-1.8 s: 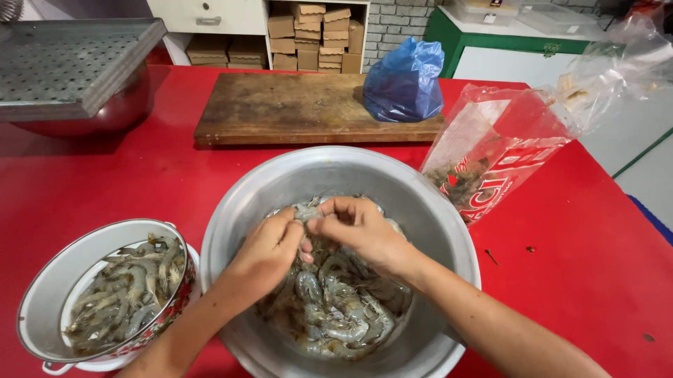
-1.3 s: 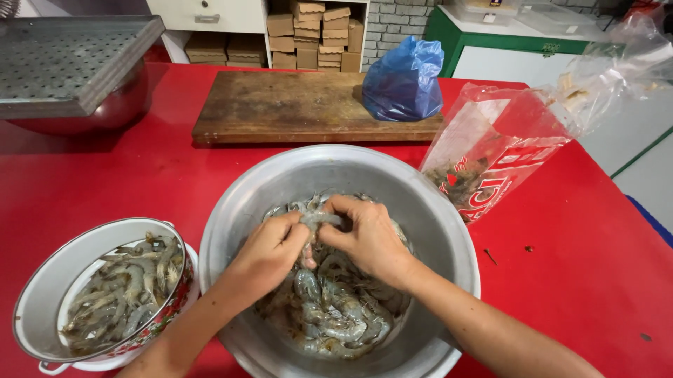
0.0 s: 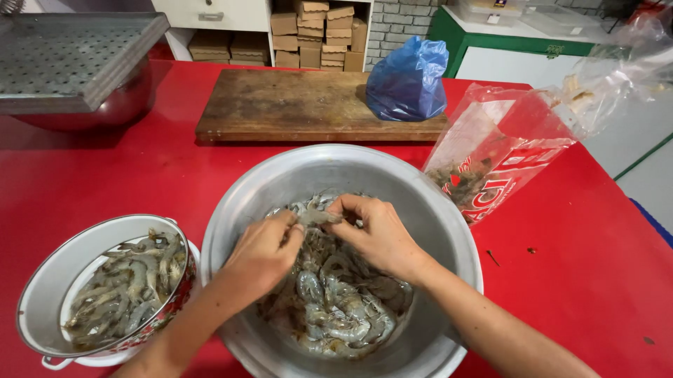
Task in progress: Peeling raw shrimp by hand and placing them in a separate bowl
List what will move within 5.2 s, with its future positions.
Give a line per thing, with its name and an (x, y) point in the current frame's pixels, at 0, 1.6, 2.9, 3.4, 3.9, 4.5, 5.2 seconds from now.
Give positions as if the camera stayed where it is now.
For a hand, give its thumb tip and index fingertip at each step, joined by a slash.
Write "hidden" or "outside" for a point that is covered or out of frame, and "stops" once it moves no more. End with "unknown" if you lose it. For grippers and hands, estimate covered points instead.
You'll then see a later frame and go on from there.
raw grey shrimp: (317, 217) (318, 267) hidden (320, 257) (332, 254) (228, 200) (116, 227)
left hand: (306, 236)/(302, 248) (313, 270)/(298, 281) (303, 252)/(293, 271) (312, 253)/(311, 255) (299, 252)/(313, 260) (203, 200)/(224, 214) (80, 226)/(111, 236)

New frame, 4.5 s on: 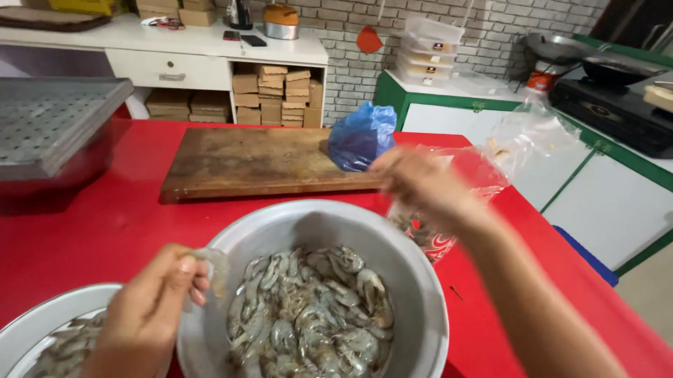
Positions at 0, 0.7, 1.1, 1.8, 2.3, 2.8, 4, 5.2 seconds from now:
raw grey shrimp: (213, 264) (93, 303) hidden hidden hidden hidden hidden hidden
raw grey shrimp: hidden hidden hidden (294, 280) (290, 291) (295, 287) (289, 278) (276, 320)
left hand: (189, 266)/(208, 278) (53, 306)/(85, 314) (129, 320)/(115, 297) (290, 294)/(291, 264) (286, 303)/(284, 297) (283, 294)/(285, 293) (276, 281)/(286, 276) (266, 325)/(264, 332)
right hand: (393, 177)/(378, 176) (441, 167)/(457, 151) (336, 266)/(329, 269) (302, 292)/(307, 284) (303, 294)/(303, 285) (304, 274)/(294, 274) (309, 272)/(306, 272) (299, 305)/(301, 309)

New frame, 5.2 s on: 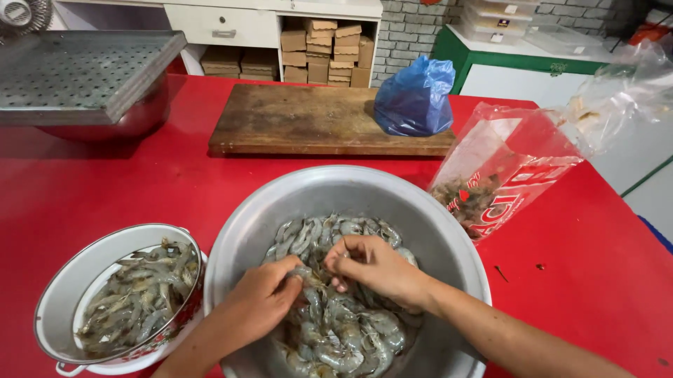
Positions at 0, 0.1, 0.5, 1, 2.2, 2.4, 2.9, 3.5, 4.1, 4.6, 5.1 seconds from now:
raw grey shrimp: (306, 275) (310, 269) (319, 253) (323, 254) (304, 262) (305, 259) (311, 260) (314, 255) (316, 255) (311, 247) (313, 242)
left hand: (296, 279)/(294, 284) (299, 274)/(306, 270) (305, 263)/(311, 260) (304, 263)/(314, 256) (303, 267)/(316, 275) (305, 267)/(313, 277) (303, 268)/(316, 278) (303, 264)/(320, 261) (316, 242)/(310, 262) (306, 245)/(306, 245) (303, 241)/(306, 243)
right hand: (329, 263)/(331, 268) (323, 260)/(326, 264) (325, 253)/(324, 247) (342, 241)/(341, 240) (316, 262)/(315, 252) (314, 265)/(321, 256) (325, 258)/(321, 252) (333, 255)/(317, 247) (324, 246)/(324, 242) (328, 247)/(320, 242) (347, 216)/(342, 213)

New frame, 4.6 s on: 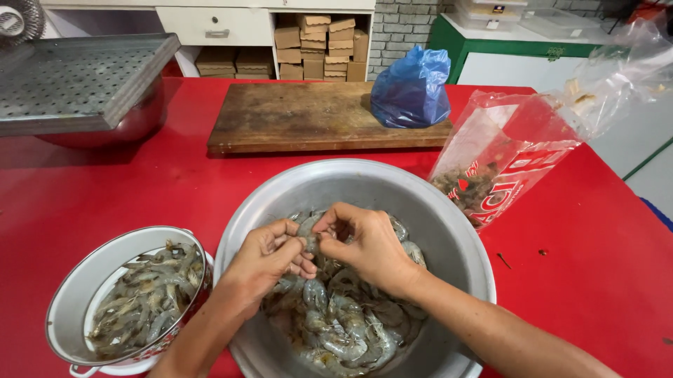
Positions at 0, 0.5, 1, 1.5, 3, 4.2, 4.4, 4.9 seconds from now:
raw grey shrimp: (310, 242) (313, 237) (311, 236) (312, 233) (315, 254) (324, 220) (325, 223) (283, 209)
left hand: (305, 240)/(306, 241) (302, 237)/(306, 238) (306, 239)/(312, 230) (300, 233)/(315, 248) (306, 253)/(307, 269) (312, 237)/(308, 256) (310, 240)/(303, 261) (258, 222)/(267, 242)
right hand: (326, 241)/(319, 236) (345, 210)/(340, 207) (321, 235)/(311, 225) (316, 241)/(309, 230) (320, 251)/(327, 250) (320, 224)/(315, 228) (326, 227)/(319, 233) (320, 267)/(323, 263)

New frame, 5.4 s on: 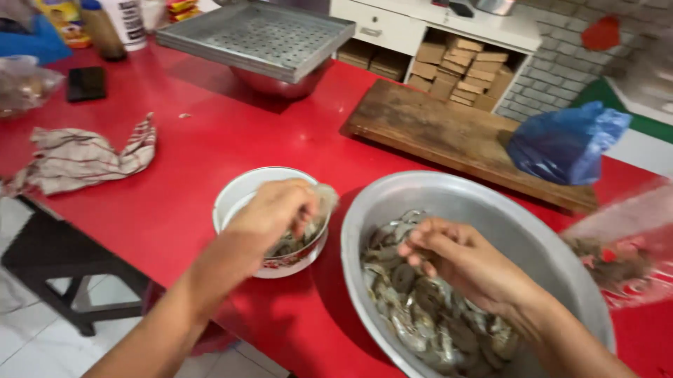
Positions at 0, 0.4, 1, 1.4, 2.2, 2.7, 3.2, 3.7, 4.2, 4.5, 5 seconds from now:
raw grey shrimp: (324, 198) (414, 212) (392, 236) (392, 232) hidden hidden hidden hidden hidden hidden hidden
raw grey shrimp: hidden hidden hidden hidden hidden hidden hidden (464, 264) (441, 227) (431, 238) (420, 252)
left hand: (309, 196)/(313, 211) (398, 211)/(405, 225) (373, 241)/(371, 259) (361, 238)/(357, 254) (289, 229)/(282, 231) (413, 276)/(410, 279) (408, 264)/(408, 264) (414, 273)/(398, 282) (445, 238)/(454, 233) (429, 244)/(420, 245) (414, 259)/(410, 257)
right hand: (414, 238)/(409, 245) (415, 219)/(414, 217) (392, 244)/(393, 252) (403, 250)/(406, 255) (664, 166)/(649, 174) outside (484, 303)/(474, 290) (465, 277)/(465, 273) (444, 242)/(441, 236) (461, 240)/(460, 218) (437, 255)/(442, 259)

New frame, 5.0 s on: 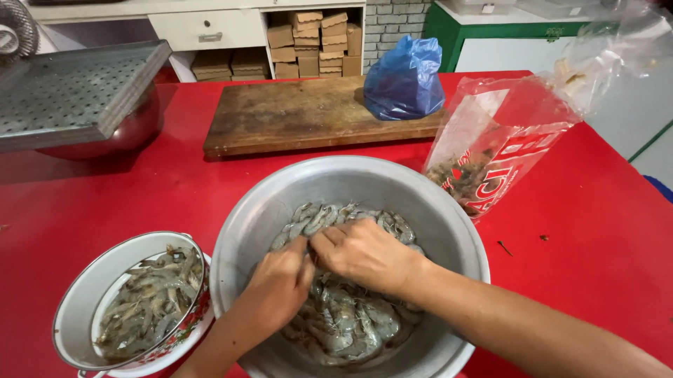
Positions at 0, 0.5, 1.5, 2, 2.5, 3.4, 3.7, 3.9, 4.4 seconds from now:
raw grey shrimp: (310, 252) (317, 245) (325, 250) (327, 253) (324, 251) (305, 242) (317, 252) (309, 248) (297, 236)
left hand: (309, 260)/(307, 259) (307, 262)/(315, 244) (312, 255)/(319, 249) (314, 258)/(323, 249) (311, 258)/(317, 255) (304, 252)/(302, 258) (312, 261)/(312, 254) (307, 254)/(306, 258) (301, 240)/(312, 247)
right hand: (323, 248)/(328, 250) (331, 240)/(322, 239) (331, 245)/(329, 241) (333, 240)/(329, 245) (337, 252)/(332, 246) (333, 221)/(329, 230) (328, 248)/(325, 244) (333, 250)/(332, 247) (534, 56)/(529, 50)

